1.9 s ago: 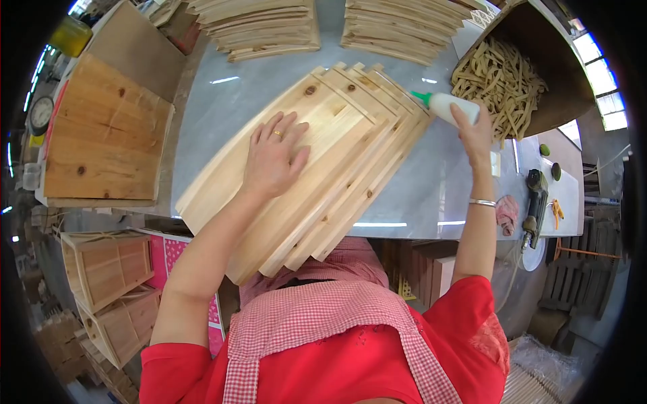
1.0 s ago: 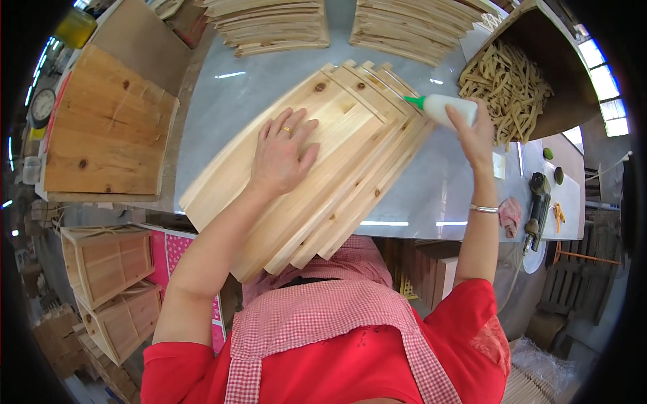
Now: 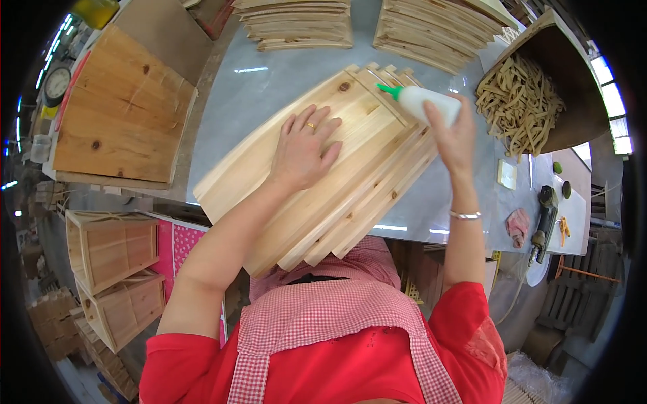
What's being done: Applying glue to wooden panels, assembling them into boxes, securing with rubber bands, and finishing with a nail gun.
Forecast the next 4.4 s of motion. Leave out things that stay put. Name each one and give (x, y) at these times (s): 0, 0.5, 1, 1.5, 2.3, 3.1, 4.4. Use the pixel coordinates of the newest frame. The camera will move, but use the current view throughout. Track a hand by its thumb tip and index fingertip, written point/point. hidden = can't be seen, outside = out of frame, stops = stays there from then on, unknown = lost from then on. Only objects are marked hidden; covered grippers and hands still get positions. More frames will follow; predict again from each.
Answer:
white glue bottle with green nozzle: (426, 104) (423, 116) (452, 161) (415, 197) (306, 281) (459, 152) (333, 278)
right hand: (426, 104)/(444, 98) (421, 118)/(439, 105) (460, 163)/(466, 163) (420, 198)/(430, 193) (308, 285)/(321, 263) (466, 155)/(468, 157) (338, 281)/(350, 262)

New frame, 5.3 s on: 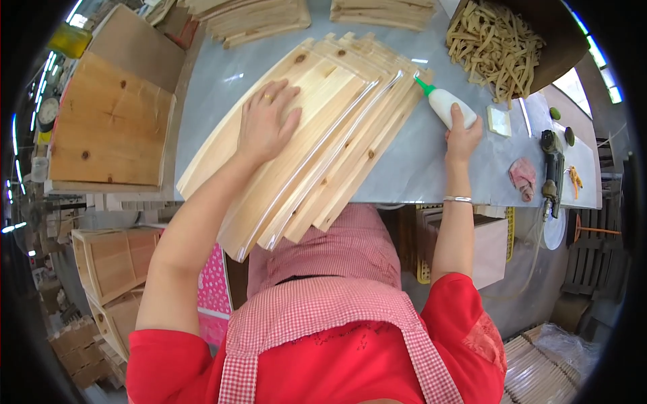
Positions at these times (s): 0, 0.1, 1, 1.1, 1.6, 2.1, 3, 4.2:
white glue bottle with green nozzle: (449, 107) (442, 122) (343, 250) (352, 243) (457, 141) (472, 99) (416, 198) (506, 156)
tapered wooden side panel: (321, 162) (321, 162) (321, 162) (321, 162) (320, 159) (310, 153) (301, 154) (326, 152)
tapered wooden side panel: (343, 162) (343, 162) (343, 162) (343, 162) (345, 160) (337, 154) (331, 156) (350, 155)
tapered wooden side panel: (371, 155) (371, 155) (371, 155) (371, 155) (372, 152) (365, 150) (366, 141) (375, 150)
left hand: (297, 112)/(295, 91) (298, 112)/(296, 90) (296, 108)/(293, 87) (263, 106)/(257, 89) (260, 216)/(286, 205) (257, 210)/(289, 201) (255, 202)/(290, 189) (272, 205)/(299, 193)
right hand: (454, 104)/(461, 111) (448, 119)/(453, 124) (351, 250)/(363, 231) (362, 244)/(371, 226) (471, 144)/(467, 146) (477, 97)/(478, 107) (423, 197)/(437, 183) (504, 161)/(519, 170)

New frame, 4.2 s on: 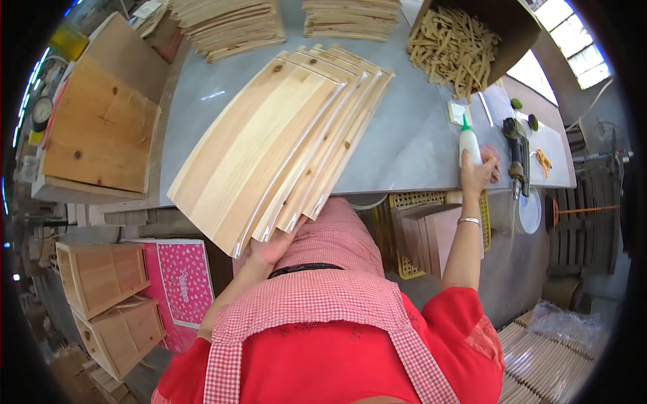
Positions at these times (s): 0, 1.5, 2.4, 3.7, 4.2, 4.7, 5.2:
tapered wooden side panel: (251, 146) (164, 126) (166, 128) (217, 152) (256, 126) (278, 133) (267, 131)
tapered wooden side panel: (301, 157) outside outside stops
tapered wooden side panel: (325, 154) (206, 133) stops
tapered wooden side panel: (347, 146) (276, 214) (348, 131) (350, 143) (351, 143) (353, 144) (352, 150)
left hand: (255, 206)/(279, 194) (146, 267)/(158, 222) (150, 246)/(159, 212) (210, 241)/(202, 209) (268, 205)/(261, 191) (290, 217)/(285, 203) (281, 218)/(273, 203)
right hand: (468, 150)/(484, 155) (530, 117)/(528, 46) (270, 205)/(258, 165) (345, 214)/(323, 188) (348, 218)/(325, 195) (344, 227)/(327, 203) (402, 83)/(395, 72)

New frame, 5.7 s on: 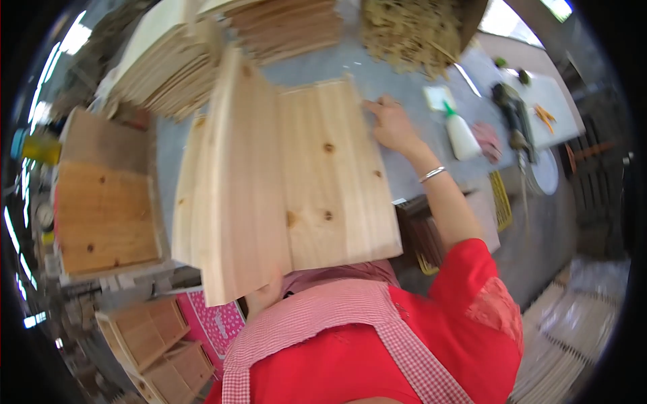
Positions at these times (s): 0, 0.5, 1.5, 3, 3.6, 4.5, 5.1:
tapered wooden side panel: (246, 182) (241, 177) (245, 175) (257, 176) (267, 175) (270, 162) (264, 172)
tapered wooden side panel: outside outside outside outside outside outside (504, 69)
square plywood base panel: (483, 217) (483, 217) (464, 233) (300, 62) (292, 63) (311, 55) (311, 55)
left hand: (275, 267)/(260, 252) (272, 261)/(258, 247) (275, 252)/(259, 236) (284, 262)/(274, 249) (292, 274)/(285, 261) (276, 277)/(257, 244) (214, 71)/(215, 59)
right hand: (381, 119)/(366, 104) (489, 143)/(492, 144) (450, 265)/(457, 250) (314, 44)/(320, 36) (298, 53)/(309, 39) outside (473, 195)/(490, 174)

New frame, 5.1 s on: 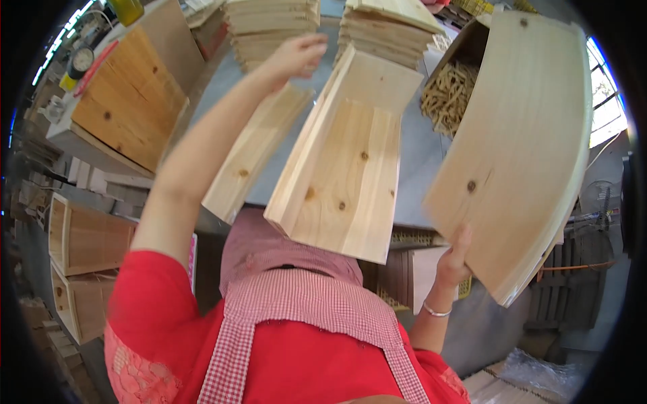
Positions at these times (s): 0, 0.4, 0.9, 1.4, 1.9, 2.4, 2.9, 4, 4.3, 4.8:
tapered wooden side panel: (308, 146) (307, 151) (311, 156) (319, 163) (323, 157) (324, 152) (324, 152) (330, 128) (326, 132) (322, 134)
tapered wooden side panel: (516, 157) (444, 188) (418, 171) (410, 165) (404, 158) (361, 273) stops
tapered wooden side panel: (253, 149) (253, 149) (253, 149) (253, 149) (253, 149) (253, 149) (190, 128) (396, 137) (392, 139) (381, 137)
left hand: (326, 49)/(325, 42) (369, 49)/(365, 39) (356, 57)/(352, 61) (351, 61)/(348, 62) (371, 61)/(367, 63) (194, 199)/(200, 203) (189, 190)/(185, 162) (302, 223)/(296, 160) (300, 224)/(297, 161) (300, 225)/(303, 172)
right hand: (464, 229)/(479, 222) (431, 256)/(441, 249) (410, 247)/(415, 239) (405, 251)/(411, 241) (402, 250)/(411, 236) (488, 245)/(492, 226) (484, 229)/(505, 198) (418, 229)/(407, 192) (414, 229)/(404, 194) (405, 224)/(395, 188)

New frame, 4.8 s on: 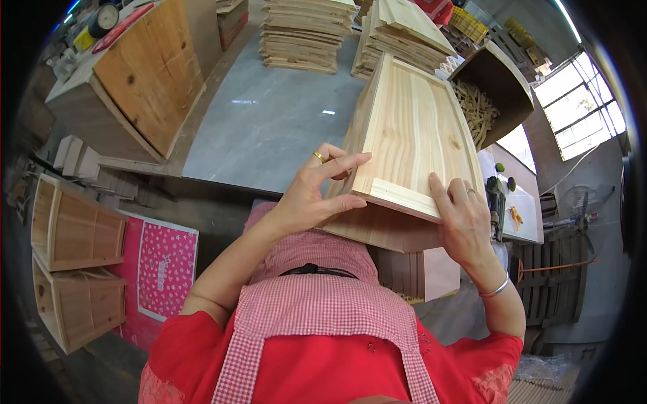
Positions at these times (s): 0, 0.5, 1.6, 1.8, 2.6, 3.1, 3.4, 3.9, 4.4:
tapered wooden side panel: (355, 131) (348, 139) (315, 208) (317, 210) hidden hidden hidden hidden hidden
tapered wooden side panel: (425, 238) (425, 236) (456, 238) (454, 239) hidden hidden hidden hidden hidden
tapered wooden side panel: (417, 136) (414, 139) (425, 148) (423, 147) (379, 142) (355, 133) (365, 131) (362, 133) (355, 130)
tapered wooden side panel: (372, 225) (375, 226) (392, 228) (391, 228) (350, 237) hidden hidden hidden hidden
left hand: (358, 206)/(366, 157) (353, 204)/(360, 157) (343, 204)/(352, 156) (341, 204)/(350, 160) (307, 202)/(314, 206) (269, 155)/(269, 164) (350, 66)/(342, 65) (346, 78)/(338, 60) (337, 78)/(326, 59)
right hand: (443, 205)/(438, 176) (438, 207)/(434, 178) (454, 236)/(470, 210) (461, 236)/(471, 213) (425, 193)/(410, 185) (435, 131)/(420, 122) (429, 90)/(411, 92) (422, 104)/(417, 102) (424, 122)/(426, 126)

